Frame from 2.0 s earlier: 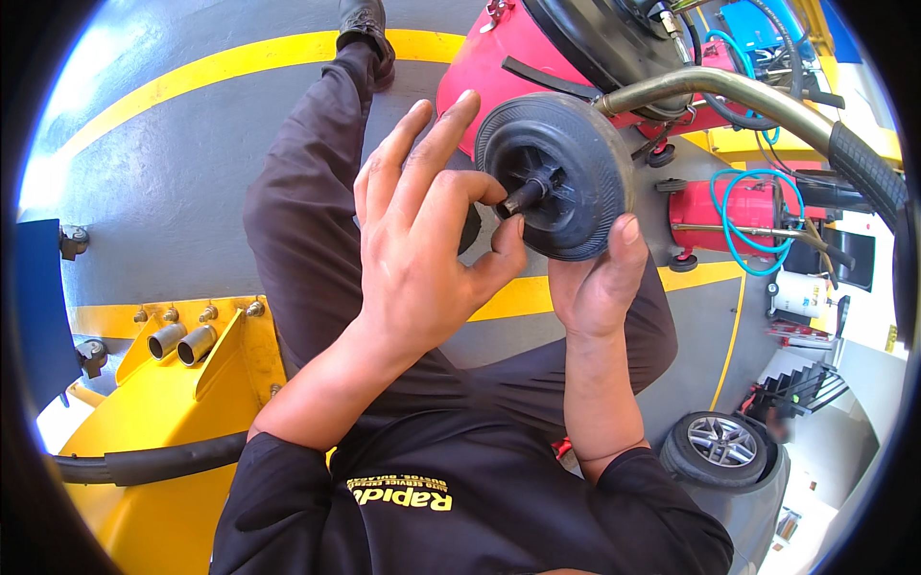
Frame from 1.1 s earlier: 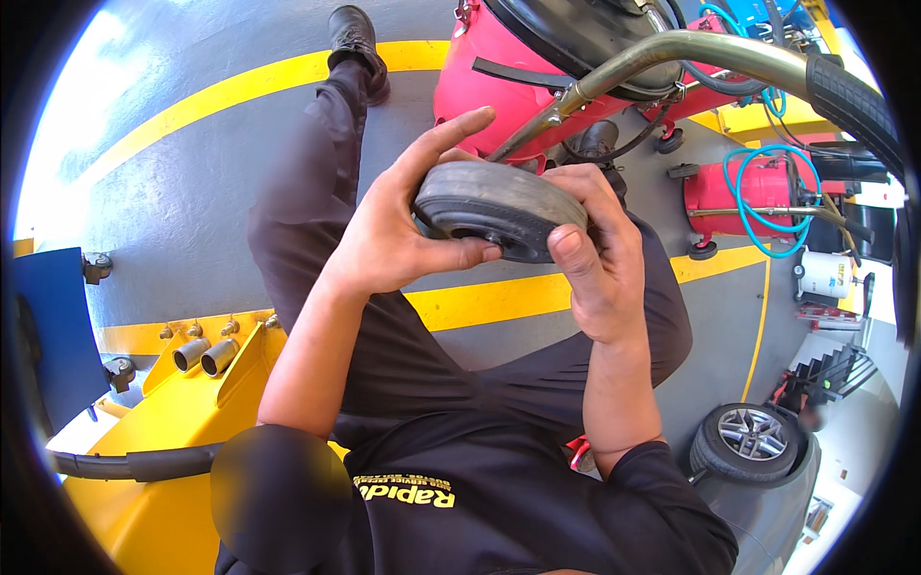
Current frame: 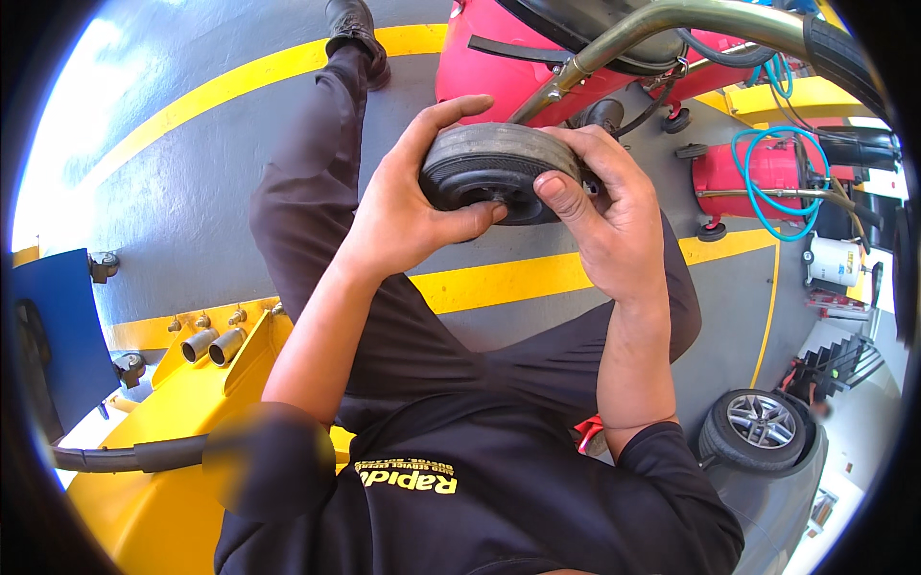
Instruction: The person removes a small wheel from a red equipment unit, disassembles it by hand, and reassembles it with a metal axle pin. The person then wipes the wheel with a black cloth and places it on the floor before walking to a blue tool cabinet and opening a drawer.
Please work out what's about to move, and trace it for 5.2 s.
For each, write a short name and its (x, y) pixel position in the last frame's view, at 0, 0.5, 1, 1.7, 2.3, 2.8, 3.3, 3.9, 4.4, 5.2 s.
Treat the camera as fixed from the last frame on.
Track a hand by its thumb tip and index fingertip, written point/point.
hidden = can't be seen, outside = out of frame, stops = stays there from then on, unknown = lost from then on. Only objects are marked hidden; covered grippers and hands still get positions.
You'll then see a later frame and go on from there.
small black rubber wheel: (501, 174) (488, 169) (500, 213) (489, 217) (479, 260) (481, 233) (506, 198) (497, 201) (504, 213) (510, 197)
small metal axle sleeve: (498, 201) (489, 199) hidden hidden hidden hidden (486, 202) (480, 206) (491, 215) (493, 202)
left hand: (500, 212)/(485, 104) (492, 206)/(455, 102) (484, 250)/(489, 147) (482, 254)/(466, 159) (472, 284)/(479, 216) (478, 228)/(471, 189) (488, 214)/(479, 190) (478, 215)/(476, 195) (485, 225)/(484, 206) (488, 215)/(479, 196)
right hand: (530, 182)/(538, 142) (552, 184)/(541, 147) (508, 221)/(522, 172) (516, 226)/(523, 183) (500, 222)/(493, 219) (504, 189)/(503, 199) (502, 195)/(525, 180) (489, 206)/(523, 172) (502, 221)/(516, 189) (512, 191)/(515, 178)

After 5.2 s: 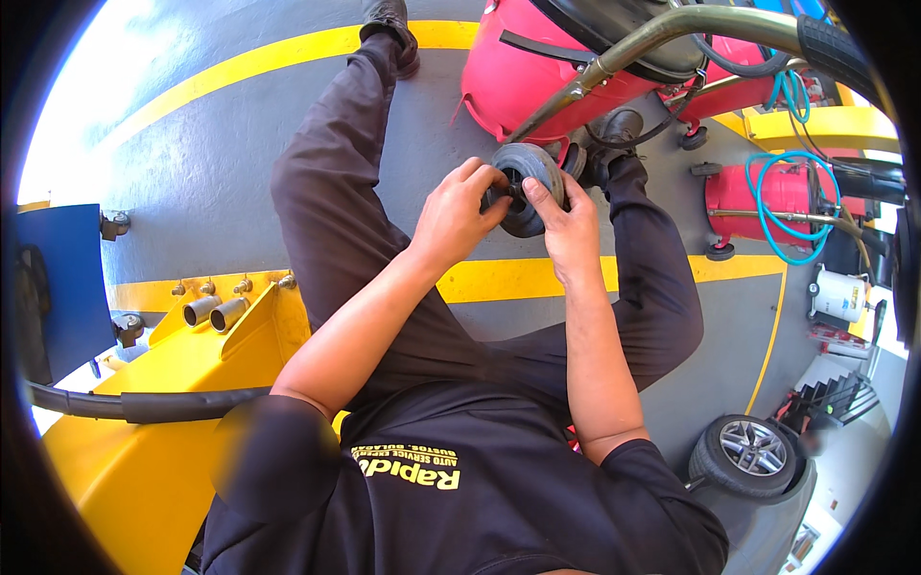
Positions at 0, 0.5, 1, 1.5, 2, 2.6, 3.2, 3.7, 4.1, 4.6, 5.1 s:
small black rubber wheel: (527, 188) (522, 186) (521, 186) (523, 183) (521, 192) (528, 186) (542, 172) (546, 177) (558, 194) (556, 209) (556, 208)
small metal axle sleeve: (509, 191) (510, 189) (510, 187) (510, 185) (510, 192) (511, 181) (513, 168) (513, 167) hidden hidden hidden
left hand: (504, 203)/(497, 184) (503, 199)/(493, 185) (502, 201)/(493, 184) (502, 198)/(496, 181) (505, 204)/(503, 188) (506, 191)/(502, 177) (509, 178)/(502, 160) (509, 177)/(501, 157) (472, 176)/(464, 175) (485, 223)/(464, 222) (469, 211)/(456, 210)
right hand: (529, 181)/(532, 171) (521, 183)/(529, 169) (519, 185)/(530, 168) (524, 180)/(536, 167) (533, 191)/(530, 177) (520, 186)/(536, 163) (540, 163)/(556, 145) (549, 167)/(558, 151) (565, 185)/(571, 173) (566, 200)/(565, 192) (568, 198)/(565, 191)

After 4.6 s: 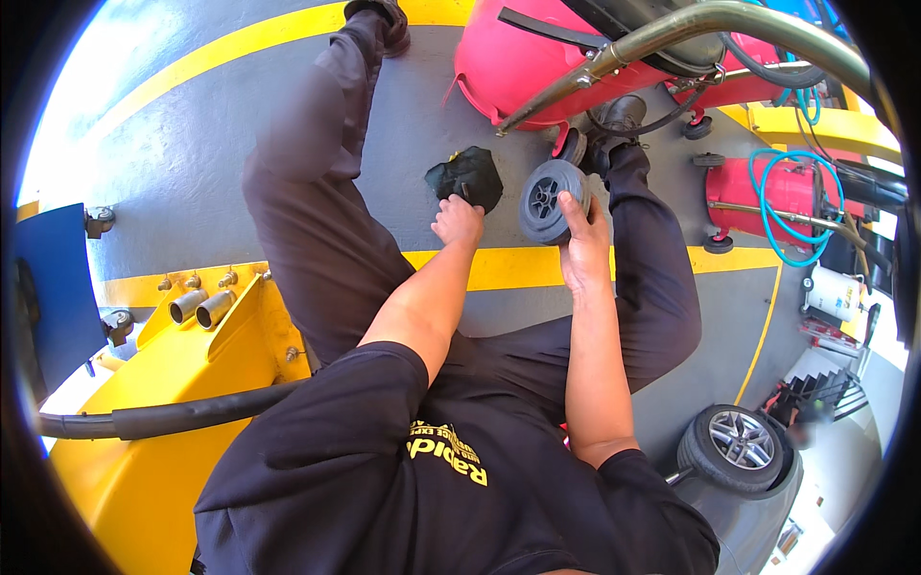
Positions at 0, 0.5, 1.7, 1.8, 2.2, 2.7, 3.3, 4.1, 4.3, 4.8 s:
small black rubber wheel: (554, 201) (552, 200) (563, 188) (565, 187) (558, 193) hidden hidden hidden hidden hidden
small metal axle sleeve: hidden hidden hidden hidden hidden (512, 172) (513, 165) (528, 167) (527, 176) (566, 216)
black cloth with yellow patch: (466, 177) (466, 177) (512, 164) (521, 170) (517, 200) (489, 199) (494, 194) (491, 194) (520, 226) (519, 244)
left hand: (478, 208)/(456, 206) (461, 196)/(448, 194) (517, 157)/(508, 145) (531, 173)/(524, 142) (536, 194)/(526, 180) (507, 181)/(503, 167) (503, 173)/(503, 151) (442, 137)/(504, 147) (487, 141)/(541, 152) (498, 194)/(542, 202)
right hand: (565, 194)/(564, 182) (567, 192)/(564, 182) (589, 187)/(584, 170) (585, 187)/(584, 169) (563, 194)/(577, 172) (512, 184)/(502, 184) (547, 168)/(544, 162) (538, 184)/(541, 162) (545, 187)/(542, 167) (575, 227)/(578, 209)

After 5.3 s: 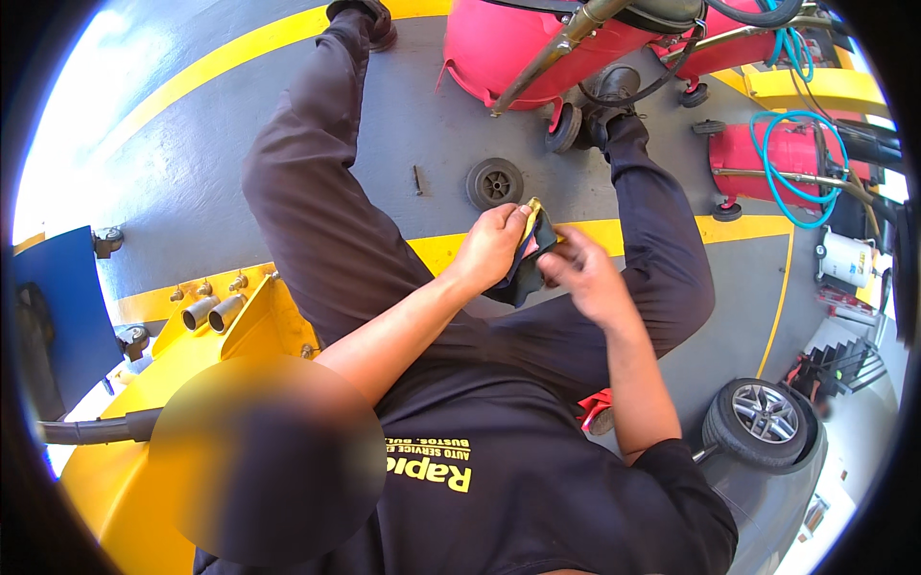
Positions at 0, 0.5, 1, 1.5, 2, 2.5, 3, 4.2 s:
small metal axle sleeve: (559, 177) (555, 173) (551, 169) (527, 148) (520, 156) (530, 154) (538, 152) hidden
black cloth with yellow patch: (525, 254) (539, 254) (513, 201) (514, 193) (500, 201) (502, 204) (476, 222) (454, 231)
left hand: (525, 205)/(528, 228) (544, 229)/(546, 228) (490, 142)/(512, 154) (507, 143)/(525, 155) (483, 131)/(493, 165) (508, 146)/(512, 165) (475, 177)/(478, 192) unknown
right hand: (539, 259)/(540, 238) (568, 220)/(577, 234) (536, 183)/(546, 166) (529, 185)/(536, 152) (519, 175)/(520, 154) (516, 170)/(521, 166) (545, 161)/(545, 153) (828, 130)/(756, 102)

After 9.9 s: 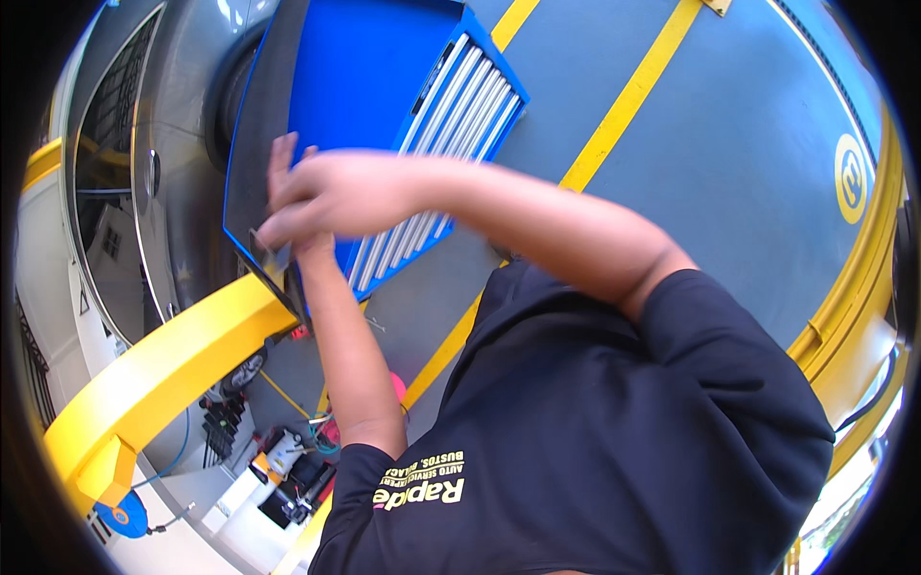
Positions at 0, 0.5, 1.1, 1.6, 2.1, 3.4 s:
small metal axle sleeve: hidden (573, 210) (530, 239) (541, 200) (551, 202) (557, 205)
black perforated rubber mat: (265, 129) (334, 192) (334, 192) (334, 192) hidden hidden
blue tool cabinet drawer: (449, 201) (449, 201) (462, 187) (502, 192) (522, 204) (515, 207)
left hand: (302, 169)/(283, 144) (436, 220)/(442, 214) (455, 228)/(457, 220) (512, 251)/(522, 252) (544, 266)/(548, 276) (506, 237)/(511, 234)
right hand: (270, 237)/(288, 234) (578, 199)/(570, 213) (534, 227)/(531, 242) (545, 193)/(541, 203) (555, 194)/(551, 201) (560, 197)/(558, 207)

